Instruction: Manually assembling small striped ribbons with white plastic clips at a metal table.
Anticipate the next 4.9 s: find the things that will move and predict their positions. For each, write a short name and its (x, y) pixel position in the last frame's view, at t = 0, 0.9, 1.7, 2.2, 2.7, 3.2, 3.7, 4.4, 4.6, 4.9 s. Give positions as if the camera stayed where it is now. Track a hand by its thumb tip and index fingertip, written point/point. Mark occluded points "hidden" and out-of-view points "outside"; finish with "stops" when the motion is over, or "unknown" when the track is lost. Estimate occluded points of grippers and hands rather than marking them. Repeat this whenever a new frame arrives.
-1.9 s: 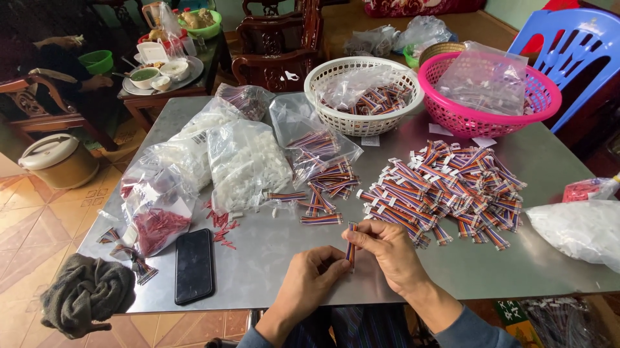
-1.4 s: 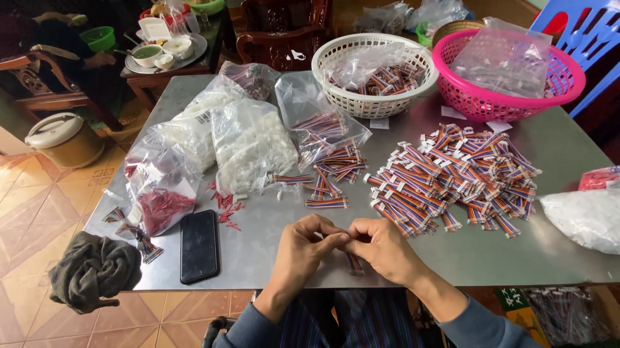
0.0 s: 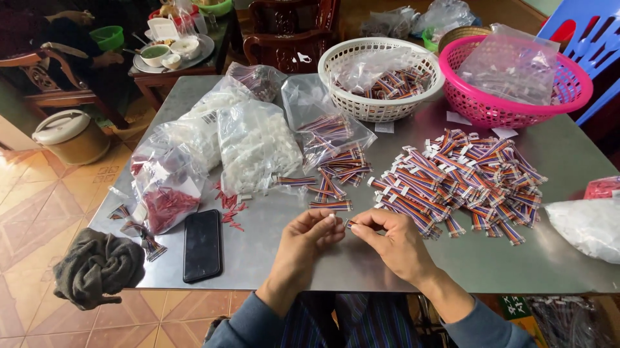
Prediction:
striped ribbon cable: (356, 225) (355, 228) (357, 230) (359, 232) (358, 232) (356, 234) (357, 234) (353, 230) (354, 231) (348, 235)
small white plastic clip: (333, 217) (342, 225) (344, 226) (346, 230) (345, 230) (346, 230) (346, 230) (341, 227) (343, 226) hidden
left hand: (333, 220)/(334, 216) (340, 221)/(344, 219) (341, 224)/(345, 222) (342, 232)/(346, 224) (342, 232)/(346, 224) (341, 233)/(346, 224) (341, 233)/(346, 224) (337, 230)/(341, 222) (335, 223)/(342, 219) (343, 222)/(344, 232)
right hand: (354, 227)/(352, 235) (351, 229)/(350, 235) (352, 229)/(357, 245) (356, 233)/(356, 241) (352, 233)/(351, 239) (352, 236)/(353, 241) (346, 237)/(352, 243) (350, 229)/(349, 233) stops

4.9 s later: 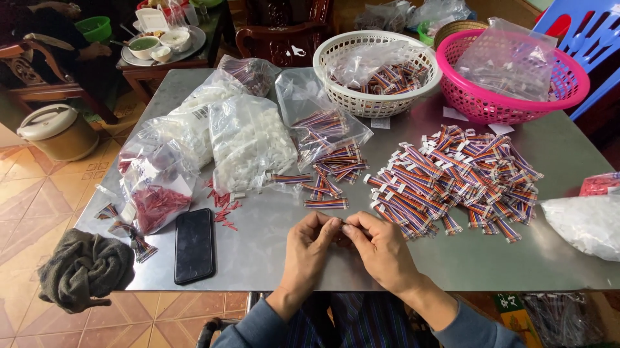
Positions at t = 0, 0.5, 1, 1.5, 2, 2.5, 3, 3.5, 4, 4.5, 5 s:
striped ribbon cable: (325, 204) (325, 204) (325, 204) (325, 204) (324, 205) (339, 206) (349, 206) (356, 224) (345, 249) (349, 250) (352, 254)
left hand: (339, 220)/(340, 231) (333, 218)/(330, 232) (334, 218)/(328, 234) (333, 221)/(330, 234) (297, 211)/(303, 216) (322, 214)/(321, 230) (348, 230)/(350, 239) (355, 243)/(356, 250) (338, 224)/(335, 230) (340, 225)/(335, 226) (341, 226)/(338, 231)
right hand: (345, 228)/(345, 237) (341, 227)/(339, 238) (338, 234)/(342, 242) (334, 232)/(335, 240) (332, 211)/(335, 201) (345, 222)/(351, 216) (342, 224)/(342, 232) (349, 217)/(352, 222) (333, 234)/(341, 246) (335, 233)/(345, 246) (337, 239)/(353, 248)

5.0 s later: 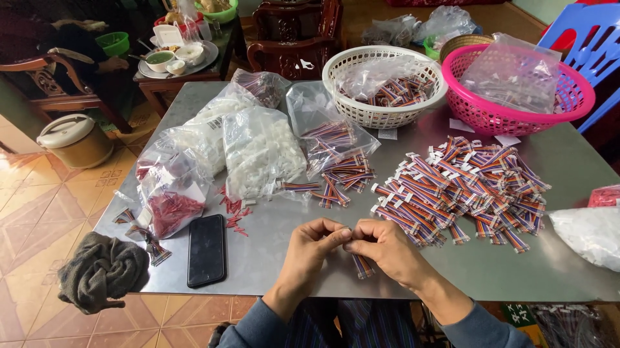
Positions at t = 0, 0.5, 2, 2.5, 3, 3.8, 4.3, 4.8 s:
striped ribbon cable: (359, 259) (361, 250) (358, 224) (358, 228) (364, 228) (362, 230) (360, 234) (362, 235)
small white plastic clip: hidden hidden (338, 217) (341, 223) (343, 225) (342, 225) (346, 230) (348, 230)
left hand: (349, 232)/(346, 237) (347, 227)/(344, 232) (336, 221)/(338, 213) (338, 223)/(343, 215) (339, 223)/(344, 217) (339, 224)/(344, 218) (342, 228)/(348, 223) (343, 231)/(348, 222)
right hand: (345, 245)/(360, 253) (346, 239)/(355, 250) (357, 225)/(353, 231) (354, 229)/(353, 237) (353, 228)/(356, 238) (353, 229)/(356, 236) (354, 231)/(356, 246) (354, 232)/(359, 241)

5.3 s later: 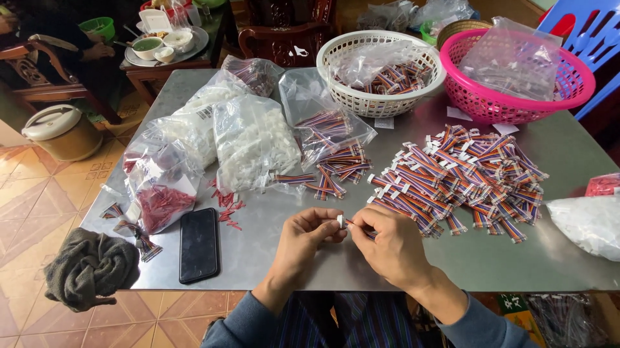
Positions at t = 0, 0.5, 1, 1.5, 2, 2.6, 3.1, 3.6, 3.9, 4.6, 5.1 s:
right hand: (352, 222)/(357, 235) (352, 224)/(356, 236) (352, 224)/(359, 236) (350, 228)/(356, 238) (354, 222)/(358, 236) (353, 220)/(354, 235) (353, 223)/(353, 234) (346, 233)/(352, 240) (345, 231)/(351, 238) (343, 231)/(347, 236) (346, 228)/(344, 231)

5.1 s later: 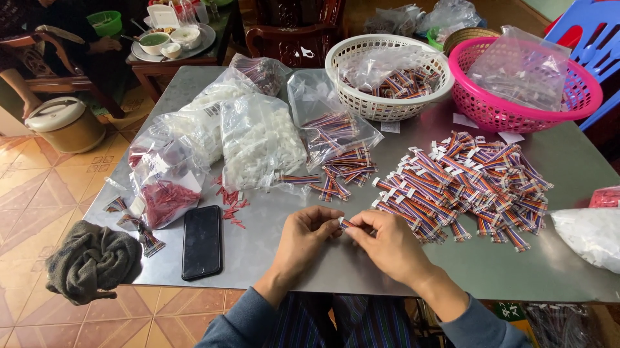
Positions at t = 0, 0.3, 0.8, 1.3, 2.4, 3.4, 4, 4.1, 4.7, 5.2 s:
striped ribbon cable: hidden hidden (339, 184) (339, 184) (342, 186) (363, 220) (371, 232) (371, 236) (360, 258) (349, 236)
left hand: (337, 224)/(340, 217) (336, 219)/(343, 216) (344, 219)/(344, 230) (337, 213)/(335, 228) (329, 215)/(332, 216) (358, 242)/(358, 247) (367, 252)/(363, 258) (369, 257)/(365, 262) (354, 233)/(350, 238) (342, 227)/(339, 238)
right hand: (350, 229)/(348, 232) (349, 227)/(354, 235) (346, 227)/(345, 237) (344, 227)/(345, 236) (342, 194)/(344, 185) (352, 242)/(349, 237) (363, 227)/(362, 229) (363, 226)/(362, 227) (346, 241)/(356, 257) (346, 237)/(345, 246)

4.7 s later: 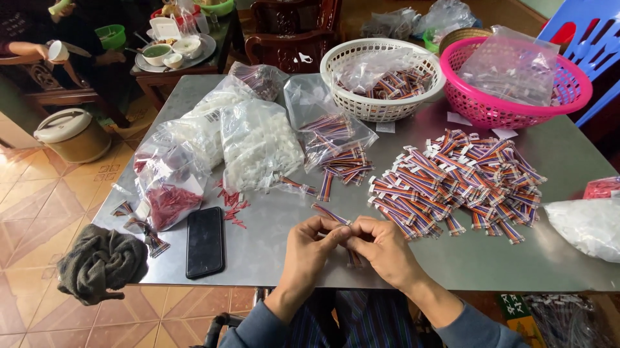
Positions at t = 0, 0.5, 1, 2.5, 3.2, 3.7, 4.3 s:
striped ribbon cable: (353, 251) (342, 231) (348, 223) stops
small white plastic clip: hidden hidden hidden hidden hidden (286, 216) (331, 212)
left hand: (349, 229)/(344, 234) (337, 223)/(334, 234) (263, 212)/(255, 204) (277, 194)/(263, 166) (280, 200)/(291, 195) (284, 221)/(287, 215) (329, 213)/(332, 211)
right hand: (341, 237)/(351, 252) (340, 233)/(340, 241) (349, 223)/(347, 229) (346, 224)/(345, 232) (343, 222)/(346, 230) (344, 222)/(345, 229) (353, 221)/(355, 232)

